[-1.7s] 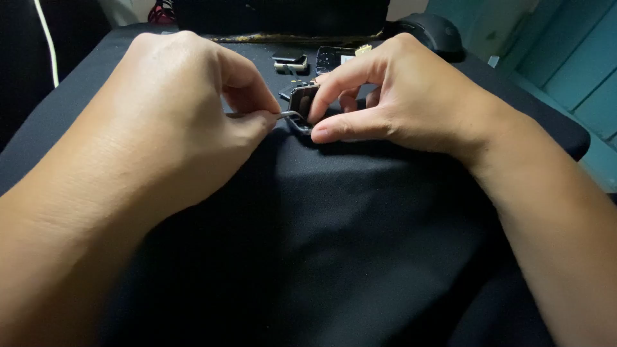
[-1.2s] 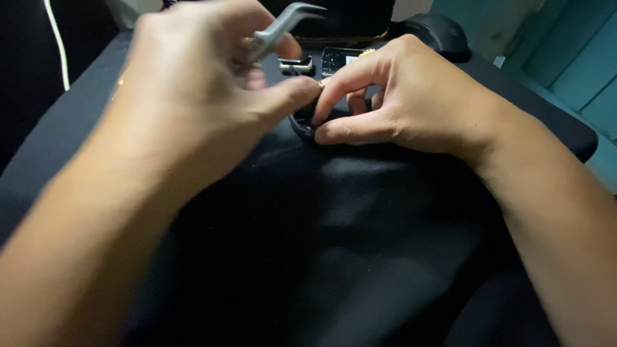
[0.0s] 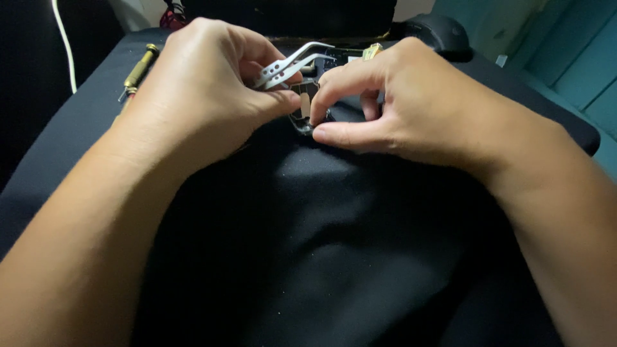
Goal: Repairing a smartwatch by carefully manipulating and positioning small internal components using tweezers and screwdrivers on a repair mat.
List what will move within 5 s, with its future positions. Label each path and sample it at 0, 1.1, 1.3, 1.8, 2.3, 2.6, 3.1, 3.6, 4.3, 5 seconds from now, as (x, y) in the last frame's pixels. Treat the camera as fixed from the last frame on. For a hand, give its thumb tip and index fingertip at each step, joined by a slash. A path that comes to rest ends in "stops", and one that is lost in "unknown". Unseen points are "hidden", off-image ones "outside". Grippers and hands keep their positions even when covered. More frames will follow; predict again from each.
curved silver tweezers: (287, 66) (300, 71) (299, 73) (295, 73) (294, 70) (289, 66) (291, 64) (289, 68) (283, 63) (279, 62)
right hand: (317, 139)/(314, 129) (310, 136)/(315, 127) (314, 137)/(316, 126) (309, 134)/(315, 125) (317, 135)/(319, 132) (316, 127)/(324, 132) (312, 137)/(328, 133) (307, 139)/(321, 131) stops

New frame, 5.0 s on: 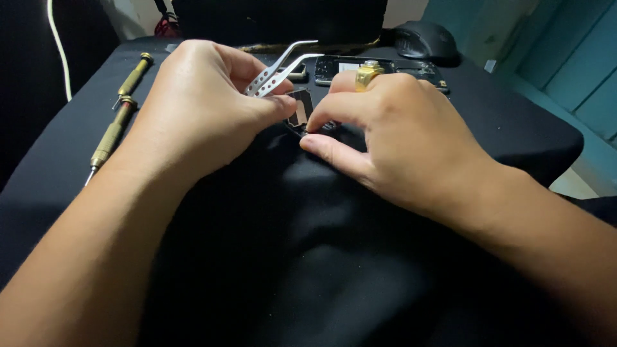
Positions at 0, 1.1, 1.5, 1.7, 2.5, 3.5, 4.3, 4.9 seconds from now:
curved silver tweezers: (276, 70) (276, 65) (272, 61) (268, 59) (263, 56) (261, 56) (261, 52) (270, 59)
left hand: (298, 104)/(290, 104) (295, 106)/(290, 104) (291, 103)/(286, 106) (289, 102)/(287, 102) (283, 97)/(282, 102) (279, 89)/(279, 105) (275, 101)/(288, 103) (284, 100)/(289, 101)

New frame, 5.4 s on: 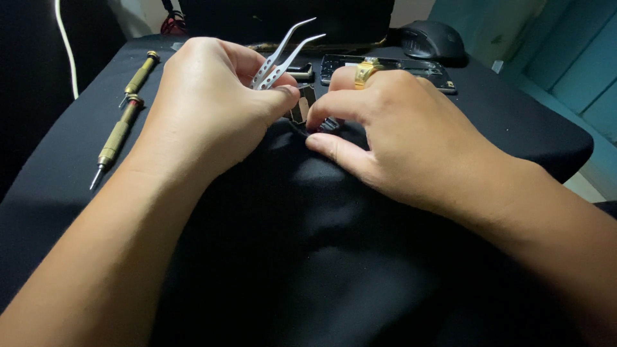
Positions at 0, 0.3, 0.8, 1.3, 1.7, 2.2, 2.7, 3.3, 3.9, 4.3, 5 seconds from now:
curved silver tweezers: (280, 59) (286, 60) (286, 63) (277, 58) (291, 65) (308, 88) (312, 102) (304, 103) (301, 78) (185, 6) (124, 78)
open smartwatch case: (304, 118) (307, 119) (308, 120) (318, 125) (322, 121) (323, 125) (328, 128) (330, 131) (320, 126) (319, 113) (296, 43)
left hand: (290, 88)/(287, 104) (298, 86)/(298, 99) (300, 83)/(302, 95) (316, 115)/(307, 97) (309, 122)/(320, 87) (305, 121)/(324, 74) (324, 143)/(322, 110) (323, 134)/(316, 101) (318, 102)/(309, 88) (233, 29)/(233, 62) (125, 101)/(117, 72)
right hand: (310, 145)/(313, 131) (311, 145)/(313, 129) (309, 146)/(312, 129) (318, 156)/(343, 82) (317, 147)/(333, 95) (330, 144)/(344, 82) (328, 152)/(347, 87) (326, 150)/(312, 114) (325, 148)/(310, 132) (318, 128)/(322, 123) (290, 63)/(301, 31)

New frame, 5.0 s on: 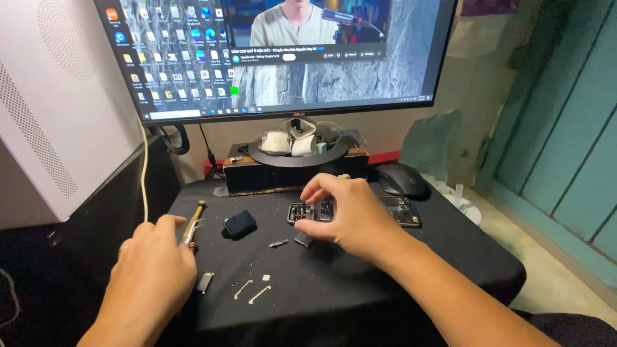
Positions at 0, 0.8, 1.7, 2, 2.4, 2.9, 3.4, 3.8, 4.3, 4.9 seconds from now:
curved silver tweezers: (188, 234) (186, 239) (178, 259) stops
open smartwatch case: (302, 213) (317, 268) (324, 265) (323, 266) (326, 264) (325, 262) (324, 260) (321, 256) (321, 263) (324, 263)
small rectangular silver module: (205, 281) (205, 281) (308, 255) (296, 255) stops
left hand: (185, 248)/(180, 225) (182, 260)/(178, 269) (295, 248)/(288, 254) (300, 242)/(304, 236) (307, 242)/(302, 238) (303, 264)/(299, 262) (300, 253)/(297, 254) (303, 170)/(306, 184) (299, 198)/(304, 224) (299, 226)/(295, 240)
right hand: (298, 227)/(305, 205) (319, 288)/(313, 252) (334, 280)/(321, 245) (333, 279)/(320, 248) (336, 279)/(321, 249) (334, 276)/(321, 253) (331, 275)/(321, 249) (329, 269)/(319, 246) (334, 276)/(324, 252) (334, 282)/(326, 253)

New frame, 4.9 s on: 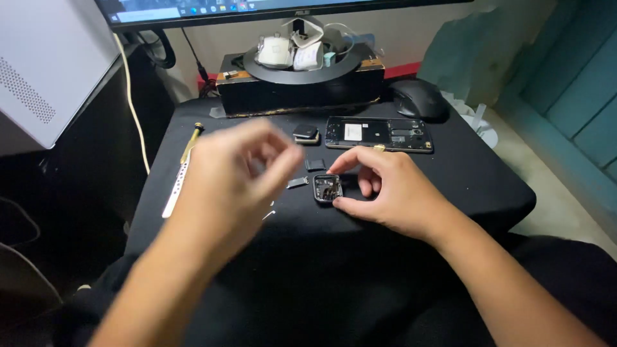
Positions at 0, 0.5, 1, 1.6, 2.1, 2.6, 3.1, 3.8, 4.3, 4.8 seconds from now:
curved silver tweezers: (176, 188) (176, 188) (176, 188) (176, 188) (176, 188) (176, 188) (187, 167) (138, 186) (199, 221) (174, 209)
open smartwatch case: (328, 188) (324, 193) (326, 192) (326, 193) (325, 195) (324, 195) (325, 197) (324, 197) (320, 201) (320, 201)
small rectangular silver module: (297, 182) (302, 182) (301, 182) (289, 171) (277, 160) stops
left hand: (301, 154)/(297, 168) (304, 200)/(304, 190) (294, 186)/(288, 183) (299, 163)/(296, 172) (282, 202)/(285, 198) (254, 221)/(255, 217) (193, 177)/(178, 195) (129, 201)/(131, 182) (178, 233)/(188, 227) (154, 230)/(160, 226)
right hand: (337, 205)/(330, 178) (331, 207)/(320, 182) (332, 206)/(323, 184) (334, 206)/(319, 180) (327, 216)/(328, 189) (330, 215)/(318, 185) (330, 214)/(320, 182) (330, 212)/(320, 184) (293, 224)/(283, 184) (286, 275)/(262, 243)

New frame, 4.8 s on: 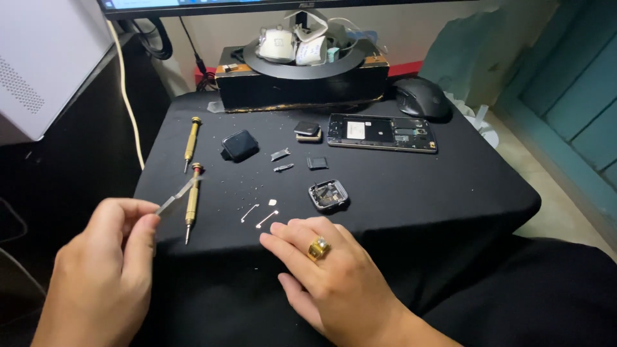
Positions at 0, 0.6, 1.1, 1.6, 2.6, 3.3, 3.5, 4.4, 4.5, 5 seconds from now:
curved silver tweezers: (172, 201) (162, 183) hidden hidden hidden (157, 202) (157, 202) hidden hidden hidden
brass screwdriver with red ring: (192, 200) (192, 200) (184, 160) (167, 161) (194, 165) (242, 107) (242, 105) (185, 163) (184, 165) (196, 165)
left hand: (150, 223)/(155, 219) (155, 191)/(144, 205) (189, 163)/(178, 202) (178, 161)/(169, 156) (202, 166)/(198, 160) (253, 109)/(243, 106) (251, 106)/(244, 101) (196, 161)/(188, 155) (195, 163)/(187, 157) (203, 162)/(198, 160)
right hand: (288, 271)/(264, 238) (266, 285)/(240, 246) (270, 285)/(240, 246) (270, 279)/(238, 244) (271, 278)/(239, 244) (272, 287)/(239, 241) (272, 285)/(238, 242) (271, 279)/(238, 243) stops

